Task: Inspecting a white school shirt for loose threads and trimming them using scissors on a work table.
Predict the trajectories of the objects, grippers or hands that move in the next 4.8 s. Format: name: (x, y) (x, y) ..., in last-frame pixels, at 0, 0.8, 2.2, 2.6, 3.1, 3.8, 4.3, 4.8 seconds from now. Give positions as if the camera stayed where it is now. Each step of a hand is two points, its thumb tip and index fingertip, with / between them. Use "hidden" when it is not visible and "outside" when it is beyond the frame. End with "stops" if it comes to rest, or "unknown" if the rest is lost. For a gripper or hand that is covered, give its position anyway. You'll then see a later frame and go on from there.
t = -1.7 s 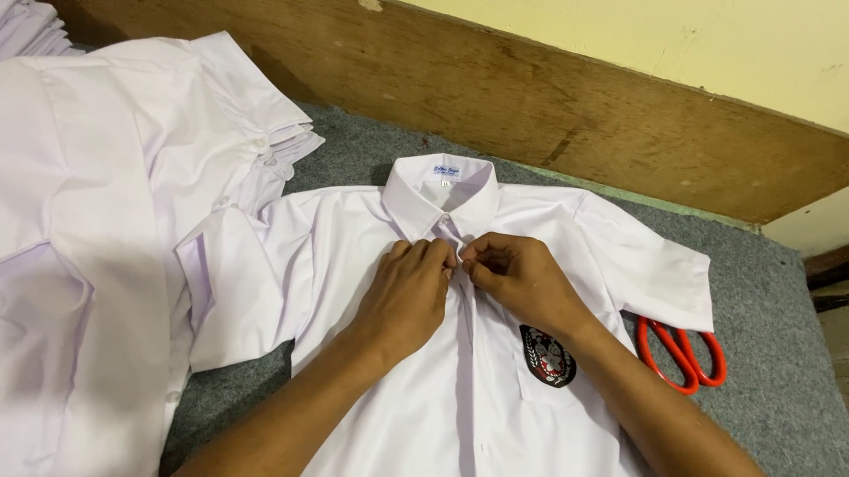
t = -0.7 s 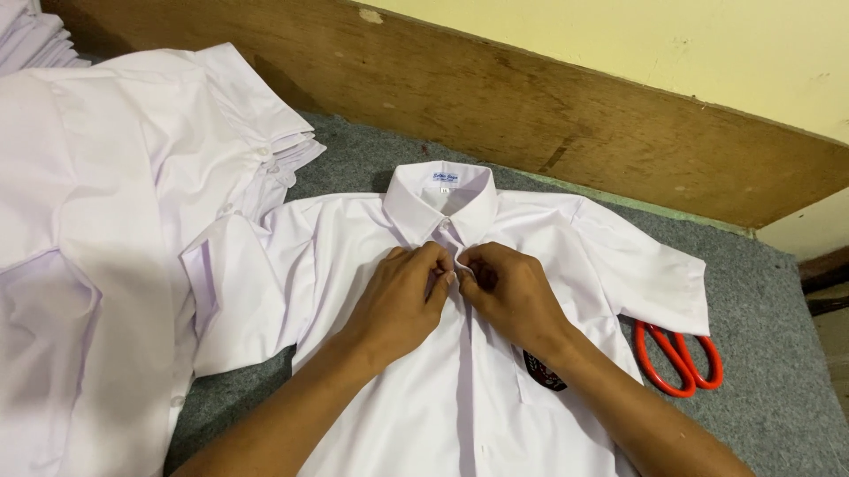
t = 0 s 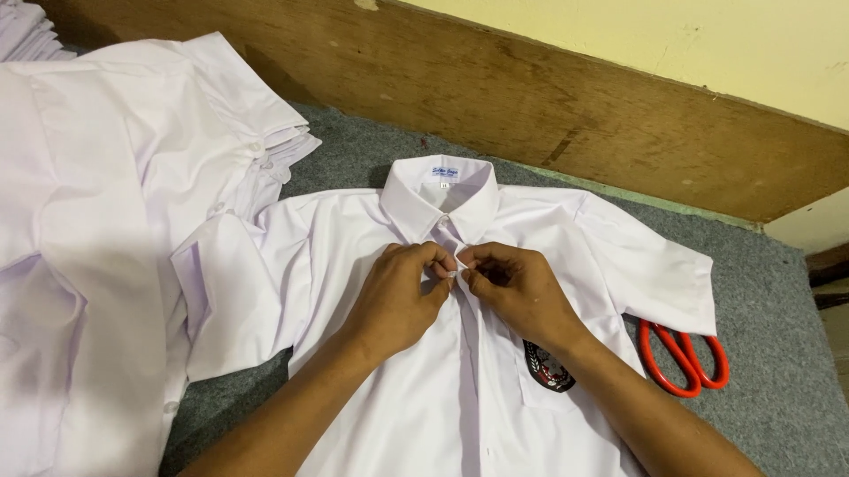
left hand: (446, 278)/(450, 275) (439, 266)/(449, 266) (438, 263)/(447, 265) (438, 263)/(446, 265) (436, 273)/(433, 252) (436, 275)/(434, 256) (462, 314)/(428, 310) (461, 334)/(430, 352)
right hand: (462, 276)/(454, 263) (461, 277)/(458, 260) (451, 284)/(453, 265) (453, 284)/(456, 266) (452, 280)/(455, 265) (451, 286)/(455, 269) (477, 259)/(460, 245) (428, 207)/(441, 198)

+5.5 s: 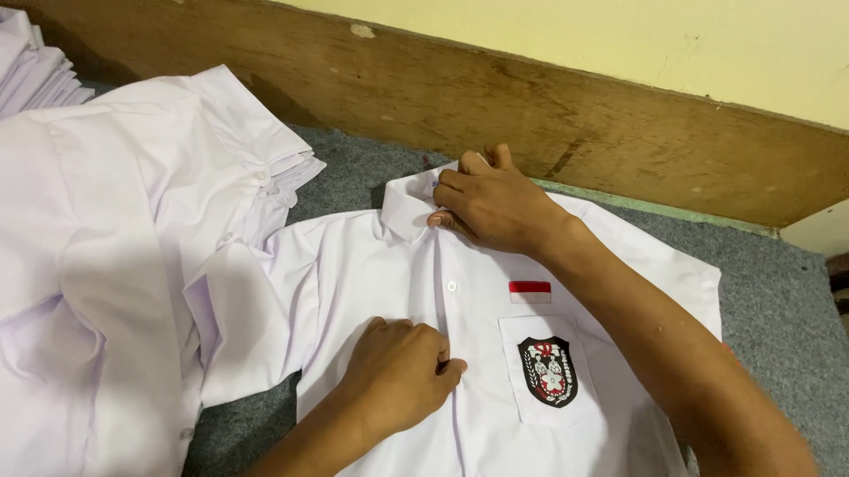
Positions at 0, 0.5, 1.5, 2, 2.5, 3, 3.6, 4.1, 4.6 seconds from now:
white school shirt with flag and crest patches: (471, 368) (459, 371) (443, 343) (445, 346) stops
left hand: (461, 361)/(426, 383) (450, 298)/(433, 307) (457, 255)/(437, 223) (428, 235)/(433, 221) (421, 236)/(431, 225) (415, 227)/(392, 232) (438, 241)/(429, 220) (440, 247)/(433, 219) (433, 231)/(419, 191)
right hand: (429, 219)/(455, 204) (462, 174)/(464, 176) (435, 356)/(443, 279) (434, 359)/(438, 282) (435, 360)/(437, 284) (437, 361)/(439, 284) stops

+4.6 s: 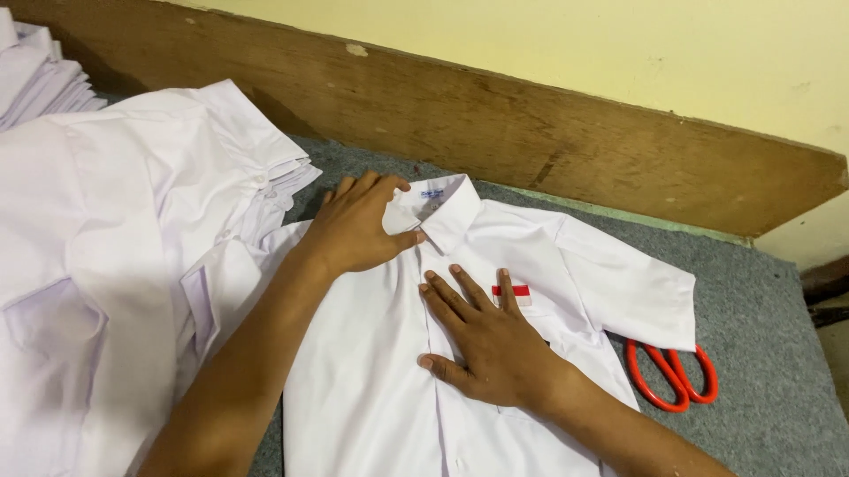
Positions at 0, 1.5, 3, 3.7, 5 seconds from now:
white school shirt with flag and crest patches: (430, 344) (446, 356) (455, 362) (454, 362) (440, 364)
left hand: (420, 232)/(408, 196) (435, 277)/(436, 271) (449, 358)/(438, 380) (463, 378)/(432, 402) (400, 241)/(405, 231)
right hand: (420, 359)/(424, 287) (430, 221)/(432, 215) (424, 222)/(433, 217) (402, 244)/(431, 214) (414, 226)/(426, 223)

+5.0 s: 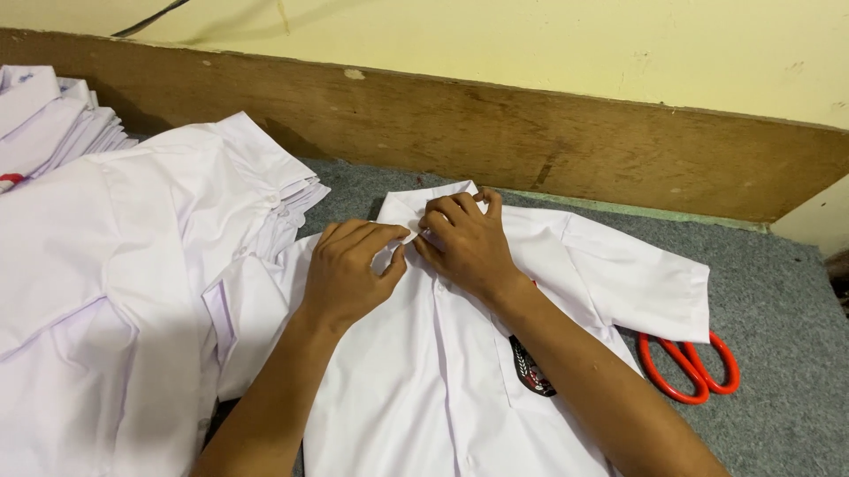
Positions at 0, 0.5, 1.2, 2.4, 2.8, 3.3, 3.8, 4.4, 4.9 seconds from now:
left hand: (402, 245)/(406, 235) (401, 245)/(406, 241) (401, 243)/(405, 234) (405, 210)/(399, 204) (398, 200)/(398, 197) (403, 191)/(401, 185) (340, 223)/(345, 232) (359, 234)/(349, 226) (358, 213)/(357, 223)
right hand: (416, 231)/(427, 228) (410, 236)/(426, 231) (464, 233)/(452, 207) (453, 209)/(466, 192) (472, 196)/(468, 192) (480, 190)/(483, 197) (521, 197)/(520, 201) (523, 190)/(534, 209) (521, 181)/(518, 173)

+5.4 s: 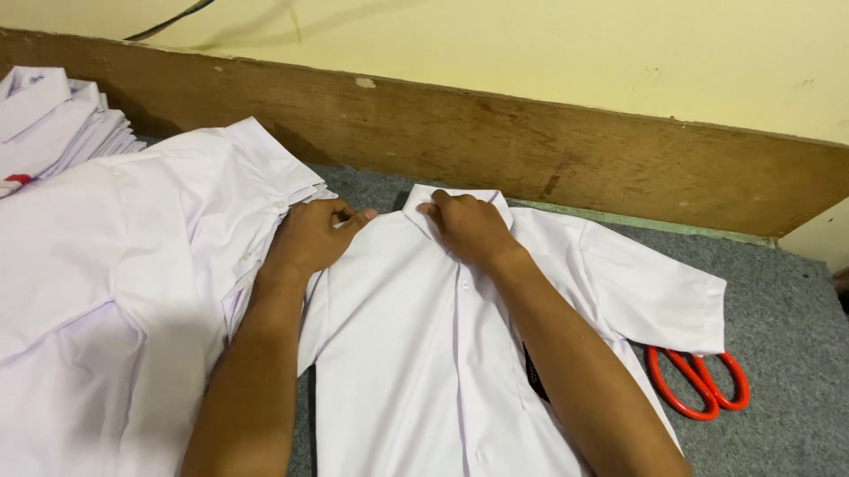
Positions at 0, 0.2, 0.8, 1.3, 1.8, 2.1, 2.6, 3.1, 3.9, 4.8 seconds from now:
red-handled scissors: (692, 370) (692, 370) (692, 370) (692, 370) (692, 370) (692, 370) (692, 370) (692, 370) (692, 370) (812, 434)
left hand: (370, 213)/(357, 225) (374, 223)/(353, 223) (363, 222)/(362, 224) (396, 206)/(401, 198) (397, 204)/(398, 202) (377, 210)/(380, 200) (451, 240)/(455, 235) (447, 238)/(445, 231) stops
right hand: (425, 208)/(437, 213) (424, 206)/(442, 216) (437, 192)/(444, 211) (427, 192)/(436, 207) (427, 191)/(437, 208) (444, 185)/(446, 191) (470, 232)/(464, 226) (495, 204)/(494, 197) (685, 224)/(694, 217) (827, 431)/(832, 412)

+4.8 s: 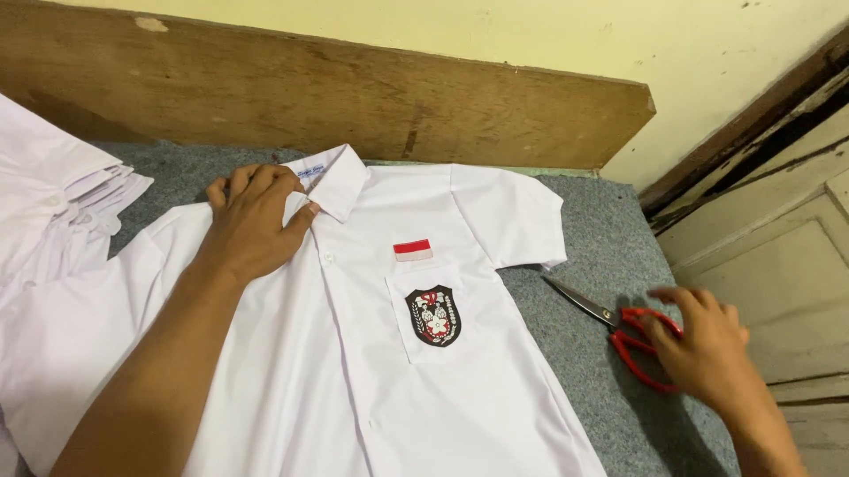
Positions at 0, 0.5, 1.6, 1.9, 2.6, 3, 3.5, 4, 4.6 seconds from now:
white school shirt with flag and crest patches: (353, 331) (359, 328) (362, 307) (363, 306) (363, 314) (363, 316) (360, 320) (353, 324) (365, 325)
red-handled scissors: (621, 327) (652, 323) stops
left hand: (310, 209)/(301, 199) (366, 169)/(347, 176) (340, 109)/(345, 102) (337, 112)/(346, 96) (341, 141)/(322, 103) (390, 76)/(377, 12) (266, 147)/(242, 101) (152, 239)/(143, 228) (120, 226)/(104, 192)
right hand: (640, 315)/(643, 298) (570, 184)/(577, 177) (584, 167)/(588, 154) (566, 179)/(622, 127) (570, 188)/(569, 188) (595, 195)/(576, 170) (563, 178)/(571, 174) (492, 186)/(498, 167) (360, 206)/(351, 189)

